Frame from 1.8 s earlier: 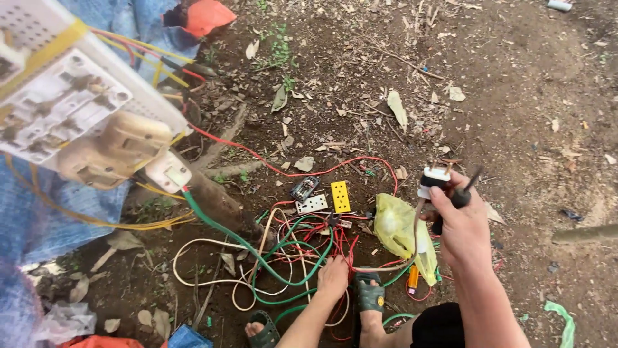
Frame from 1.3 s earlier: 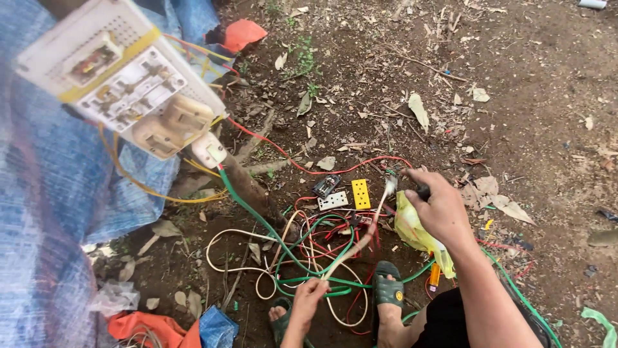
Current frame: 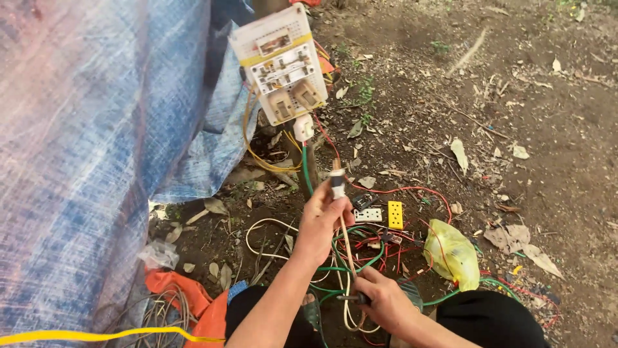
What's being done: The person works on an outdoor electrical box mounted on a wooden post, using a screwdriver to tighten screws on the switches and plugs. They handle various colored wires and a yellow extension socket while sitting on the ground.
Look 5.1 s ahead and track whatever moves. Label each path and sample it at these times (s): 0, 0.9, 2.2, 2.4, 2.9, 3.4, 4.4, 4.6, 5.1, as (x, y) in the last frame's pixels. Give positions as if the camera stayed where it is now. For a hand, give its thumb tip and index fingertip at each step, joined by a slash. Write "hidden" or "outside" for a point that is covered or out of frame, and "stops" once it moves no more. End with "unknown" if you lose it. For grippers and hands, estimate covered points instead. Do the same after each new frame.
black-handled screwdriver: (359, 299) (402, 211) (400, 210) (404, 211) (404, 214) (411, 209) (396, 218) (400, 217) (393, 227)
black and white plug with beige cord: (337, 182) (374, 212) (362, 214) (362, 217) (362, 220) (373, 219) (334, 175) (310, 157) (190, 116)
left hand: (345, 202)/(343, 179) (364, 224)/(375, 215) (364, 229)/(363, 209) (367, 226)/(364, 214) (368, 229)/(362, 210) (375, 227)/(365, 219) (339, 173)/(330, 158) (323, 160)/(319, 152) (195, 124)/(187, 127)
right hand: (361, 306)/(356, 296) (379, 218)/(370, 207) (377, 221)/(372, 203) (380, 218)/(374, 210) (378, 222)/(374, 215) (389, 211)/(386, 213) (378, 226)/(373, 213) (380, 225)/(375, 218) (375, 235)/(368, 227)

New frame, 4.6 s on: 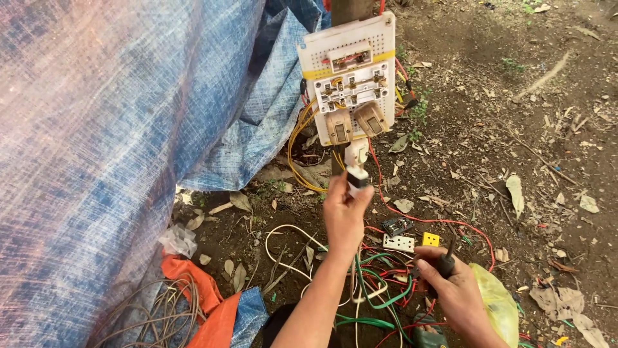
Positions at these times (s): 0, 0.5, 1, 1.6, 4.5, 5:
black-handled screwdriver: (445, 263) (434, 271) (430, 274) (433, 276) outside outside
black and white plug with beige cord: (357, 179) (239, 118) (311, 147) (336, 174) outside outside
left hand: (372, 186)/(367, 174) (243, 127)/(233, 128) (311, 160)/(303, 149) (338, 184)/(336, 177) unknown
right hand: (420, 267)/(414, 257) (411, 275)/(404, 264) (408, 277)/(400, 269) (409, 278)/(403, 272) outside outside

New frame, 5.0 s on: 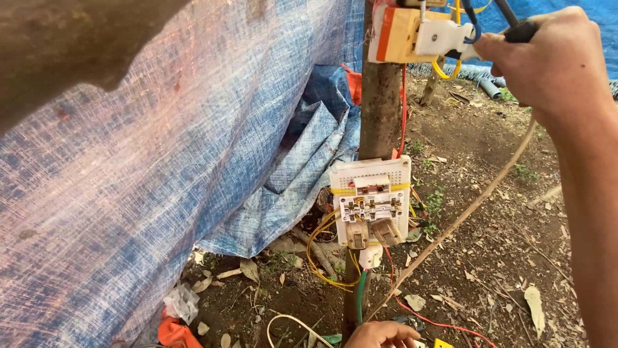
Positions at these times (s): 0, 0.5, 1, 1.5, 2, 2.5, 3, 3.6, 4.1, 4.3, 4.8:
black-handled screwdriver: (518, 29) (520, 33) (506, 37) (510, 21) (494, 42) (494, 52) (528, 70) (503, 344) (467, 346) outside (445, 338)
black and white plug with beige cord: (465, 50) (469, 50) (465, 51) (465, 41) (460, 52) (451, 56) (464, 59) hidden hidden hidden hidden
left hand: outside/(417, 339) (405, 91)/(352, 46) (414, 54)/(382, 2) (410, 49)/outside (408, 48)/(389, 11) (415, 50)/(393, 17) (411, 59)/(396, 17) (400, 311)/(381, 274) (416, 290)/(402, 256) (406, 298)/(391, 270) (441, 258)/(450, 261)
right hand: (481, 41)/(497, 60) (484, 54)/(496, 61) (472, 52)/(482, 72) (480, 28)/(494, 47) (481, 41)/(485, 62) (480, 49)/(478, 71) (488, 60)/(477, 65) (485, 318)/(462, 307) (444, 331)/(431, 322) (445, 329)/(429, 320) (426, 338)/(415, 322)

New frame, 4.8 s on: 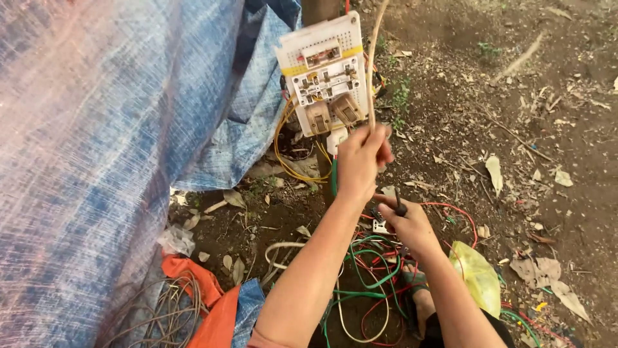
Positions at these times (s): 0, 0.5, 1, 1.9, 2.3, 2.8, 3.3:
black-handled screwdriver: (400, 208) (421, 207) (438, 206) (497, 174) outside outside outside
left hand: (382, 128)/(391, 130) (469, 26)/(492, 27) (401, 173)/(398, 150) (328, 122)/(326, 102) outside outside outside
right hand: (383, 212)/(373, 201) (387, 206)/(377, 204) (477, 185)/(448, 181) (455, 162)/(466, 127) outside outside outside

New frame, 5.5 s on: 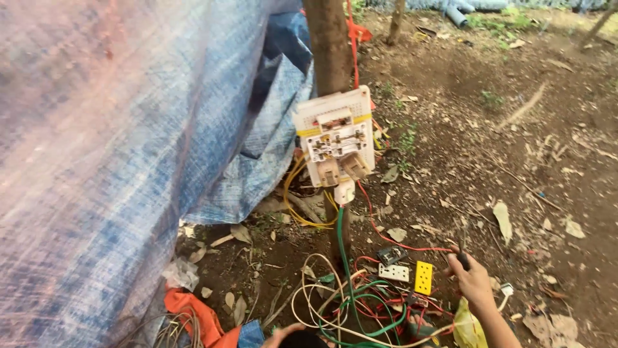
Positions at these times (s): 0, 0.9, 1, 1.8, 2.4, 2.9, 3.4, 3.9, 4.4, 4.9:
black-handled screwdriver: (463, 259) (383, 193) (380, 192) (380, 191) (375, 191) (366, 193) (374, 187) (375, 193) (386, 190) (364, 188)
white switchboard with brown switches: (335, 137) (328, 126) (327, 126) (321, 122) (318, 118) (328, 113) (328, 114) (324, 115) stops
left hand: (289, 332)/(307, 324) (360, 170)/(341, 160) (358, 169)/(340, 158) (348, 170)/(342, 152) (332, 169)/(308, 156) (329, 164)/(315, 149) (332, 166)/(306, 156) (331, 166)/(307, 151) (331, 167)/(304, 150) (329, 162)/(302, 145)
right hand: (450, 258)/(449, 249) (393, 204)/(391, 188) (392, 203)/(390, 188) (388, 201)/(388, 186) (379, 208)/(382, 189) (372, 214)/(373, 191) (379, 211)/(382, 188) (382, 209)/(389, 189) (394, 205)/(405, 193) (367, 203)/(378, 193)

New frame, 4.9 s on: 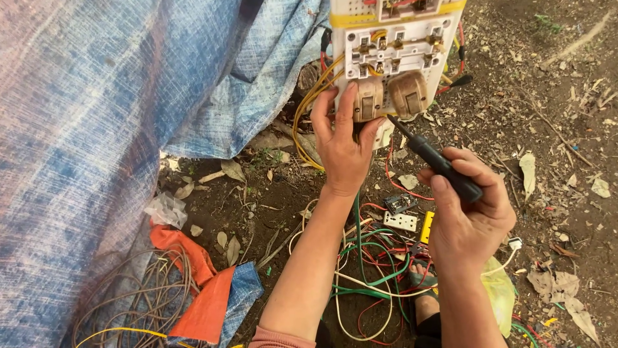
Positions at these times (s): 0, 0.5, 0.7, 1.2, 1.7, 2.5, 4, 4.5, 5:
black-handled screwdriver: (435, 160) (425, 148) (424, 148) (414, 146) (400, 131) (413, 129) (394, 119) (405, 118) (410, 121)
right hand: (434, 181)/(456, 171) (426, 169)/(448, 158) (425, 167)/(446, 159) (414, 151)/(432, 148) (414, 145)/(422, 133) (427, 138)/(437, 129) (415, 132)/(411, 108) (413, 128)/(417, 125) (413, 128)/(414, 115)

